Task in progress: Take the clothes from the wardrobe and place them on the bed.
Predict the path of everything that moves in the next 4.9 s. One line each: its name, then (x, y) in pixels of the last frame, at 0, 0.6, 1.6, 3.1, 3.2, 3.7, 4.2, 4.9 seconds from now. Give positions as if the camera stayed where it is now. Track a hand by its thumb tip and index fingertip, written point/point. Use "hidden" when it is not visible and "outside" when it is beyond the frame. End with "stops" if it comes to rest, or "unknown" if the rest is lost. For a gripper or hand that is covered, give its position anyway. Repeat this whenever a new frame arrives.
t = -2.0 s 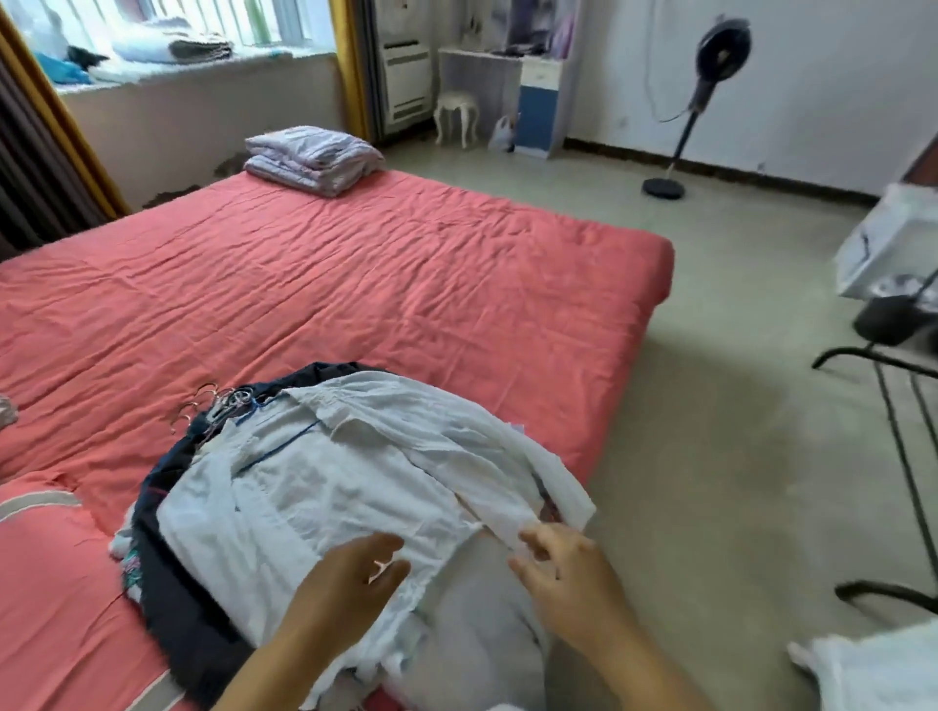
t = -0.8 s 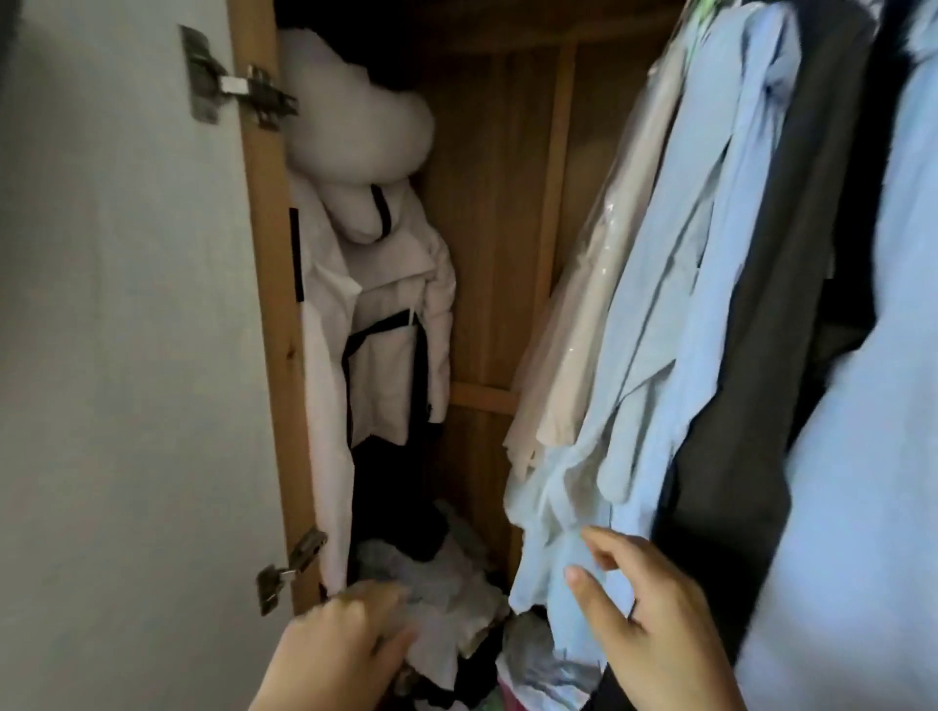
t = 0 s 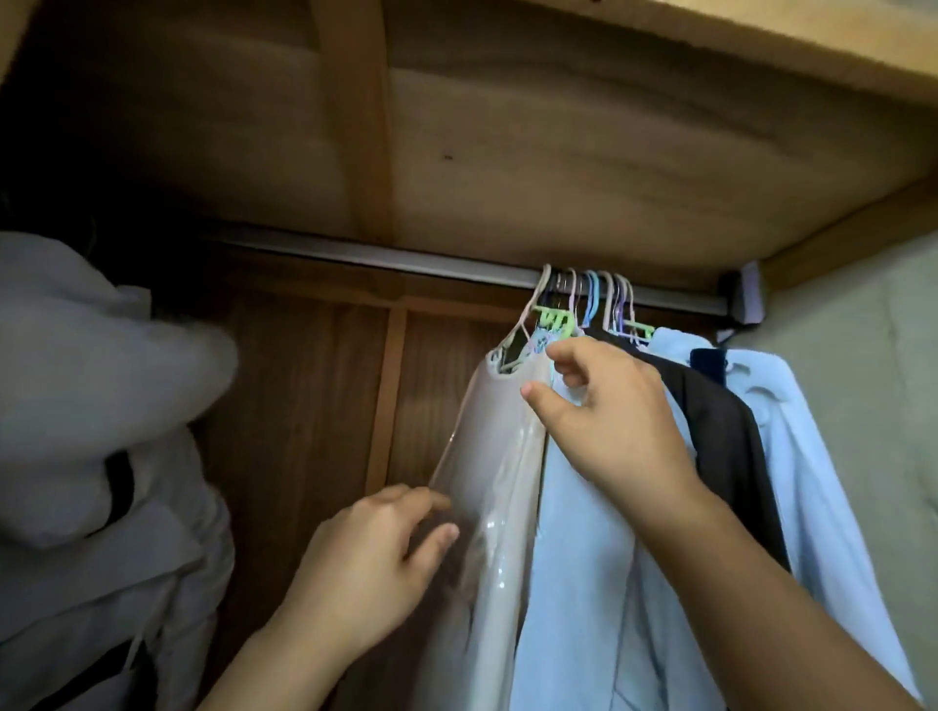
beige dress on pink hanger: (484, 542) (507, 472) (483, 539) hidden hidden hidden hidden hidden
left hand: (462, 524)/(457, 497) (477, 408)/(476, 404) (417, 377)/(402, 342) unknown
right hand: (524, 382)/(537, 352) (539, 355)/(547, 346) (517, 423)/(540, 425) unknown

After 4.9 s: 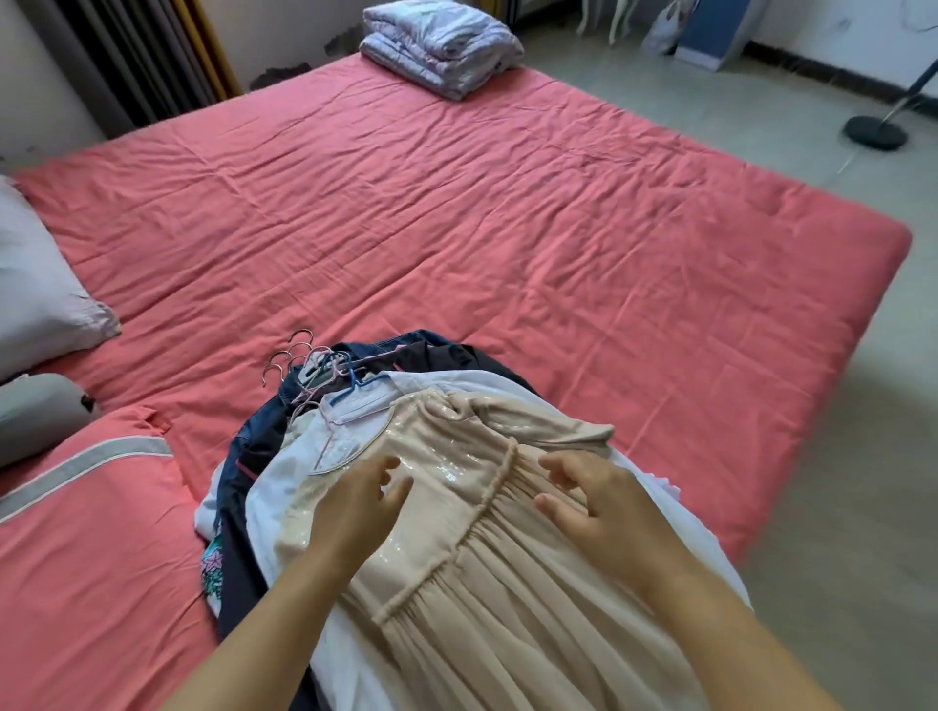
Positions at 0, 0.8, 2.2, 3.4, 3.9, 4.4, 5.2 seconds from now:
left hand: (408, 471)/(399, 456) outside unknown

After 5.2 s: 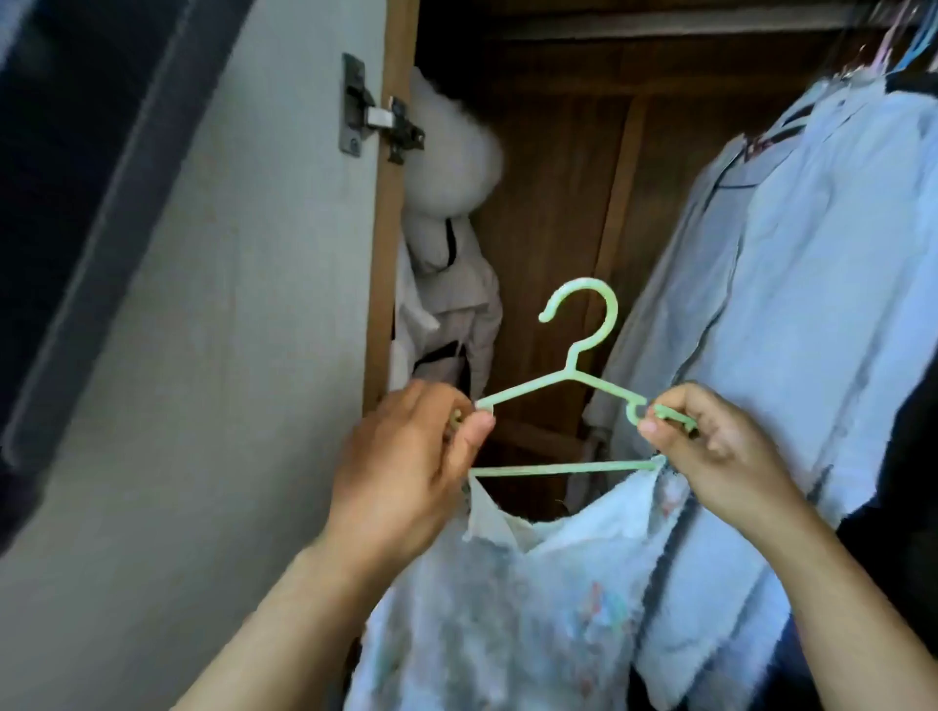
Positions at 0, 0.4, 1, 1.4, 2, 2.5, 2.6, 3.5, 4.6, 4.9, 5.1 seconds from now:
pale floral dress on green hanger: (513, 616) outside hidden hidden hidden hidden hidden hidden hidden hidden hidden
left hand: (488, 415)/(472, 419) outside unknown
right hand: (631, 417)/(642, 426) outside/(410, 707) unknown

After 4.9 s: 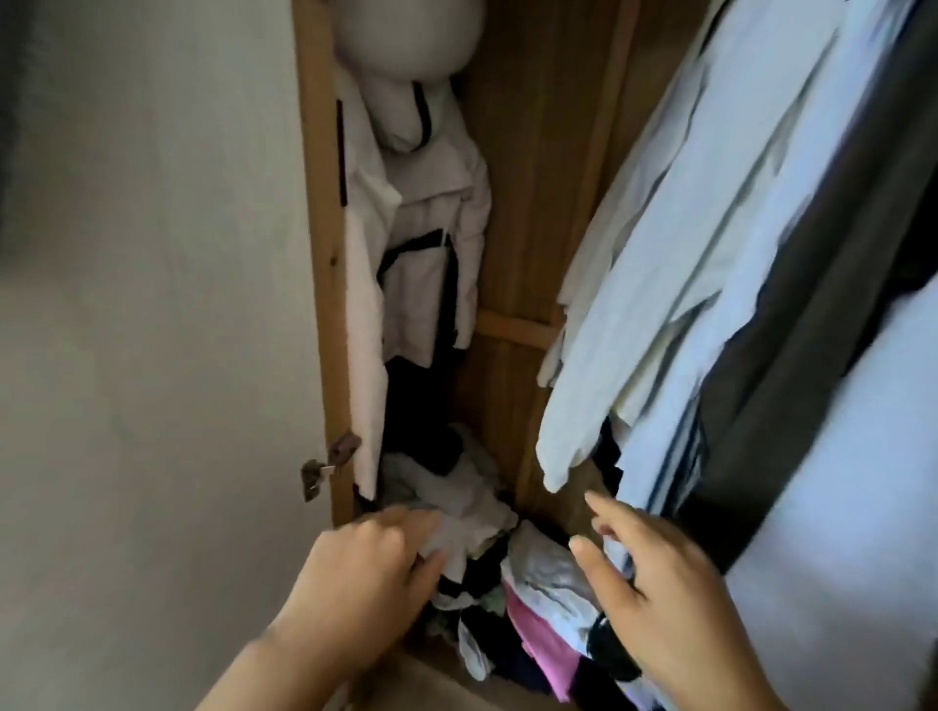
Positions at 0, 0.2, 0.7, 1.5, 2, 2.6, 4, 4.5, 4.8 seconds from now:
cream zip jacket on blue wire hanger: (674, 235) (674, 235) (674, 235) (793, 88) (762, 70) (686, 188) hidden hidden hidden
left hand: (454, 531)/(458, 507) (545, 381)/(543, 366) (685, 77)/(690, 70) outside outside outside unknown
right hand: (566, 536)/(569, 481) (607, 368)/(620, 335) outside outside outside outside unknown

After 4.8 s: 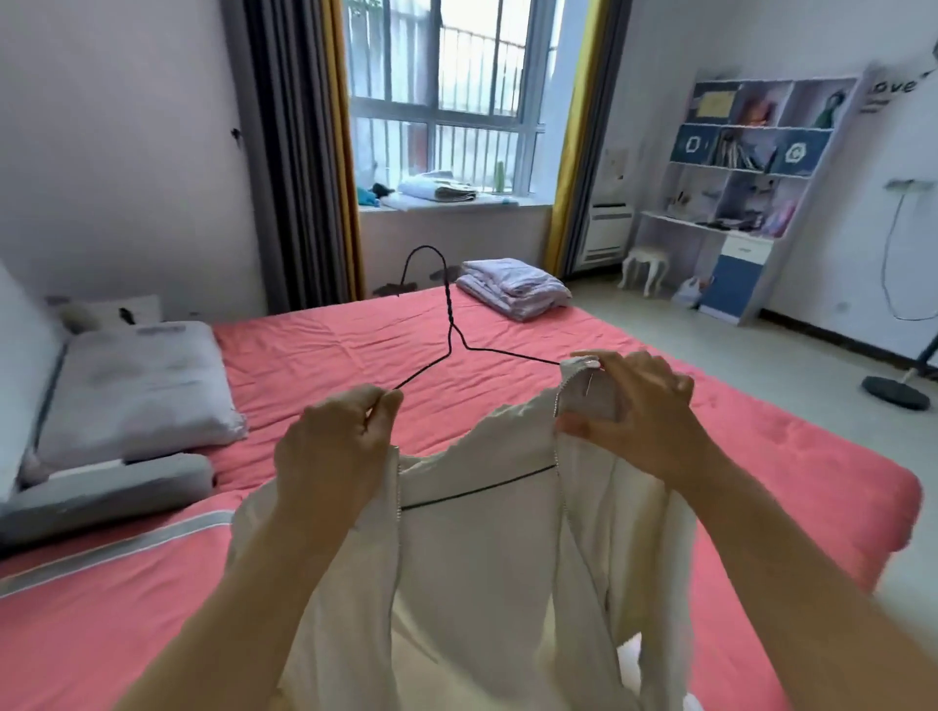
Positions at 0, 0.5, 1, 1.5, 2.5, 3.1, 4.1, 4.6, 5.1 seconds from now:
cream zip jacket on blue wire hanger: (484, 572) (425, 531) (401, 534) (409, 555) (435, 597) (425, 606) (440, 623) outside outside
left hand: (396, 387)/(388, 406) (352, 448)/(335, 445) (344, 506)/(334, 496) (359, 559)/(348, 543) (399, 596)/(404, 591) outside/(368, 678) outside outside unknown
right hand: (561, 422)/(567, 361) (436, 422)/(437, 417) (415, 460)/(421, 459) (421, 566)/(418, 555) outside (494, 623)/(494, 614) outside outside unknown

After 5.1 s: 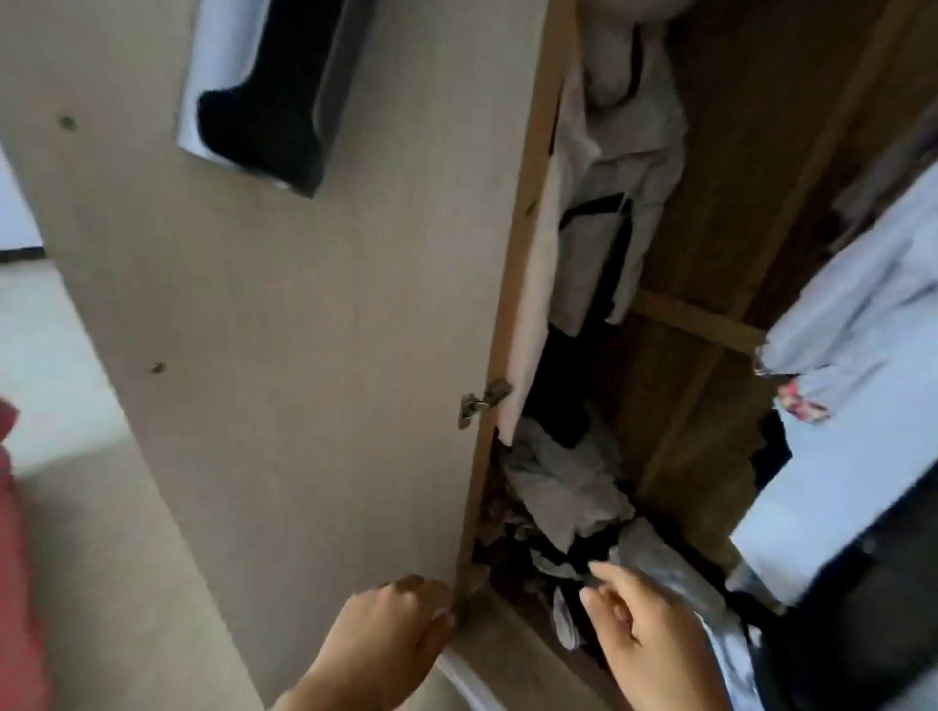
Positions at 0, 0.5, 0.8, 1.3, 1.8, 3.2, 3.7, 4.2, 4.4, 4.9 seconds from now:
grey jacket with multicolored lining on white hanger: (850, 301) (850, 301) (850, 301) outside outside (701, 421) (324, 620) outside outside hidden
left hand: (459, 611)/(459, 578) (801, 340)/(798, 324) outside outside outside (654, 257)/(618, 273) (38, 619)/outside unknown
right hand: (574, 578)/(572, 572) (886, 285)/(895, 278) outside outside outside (875, 311)/(885, 273) (356, 449)/(343, 431) unknown

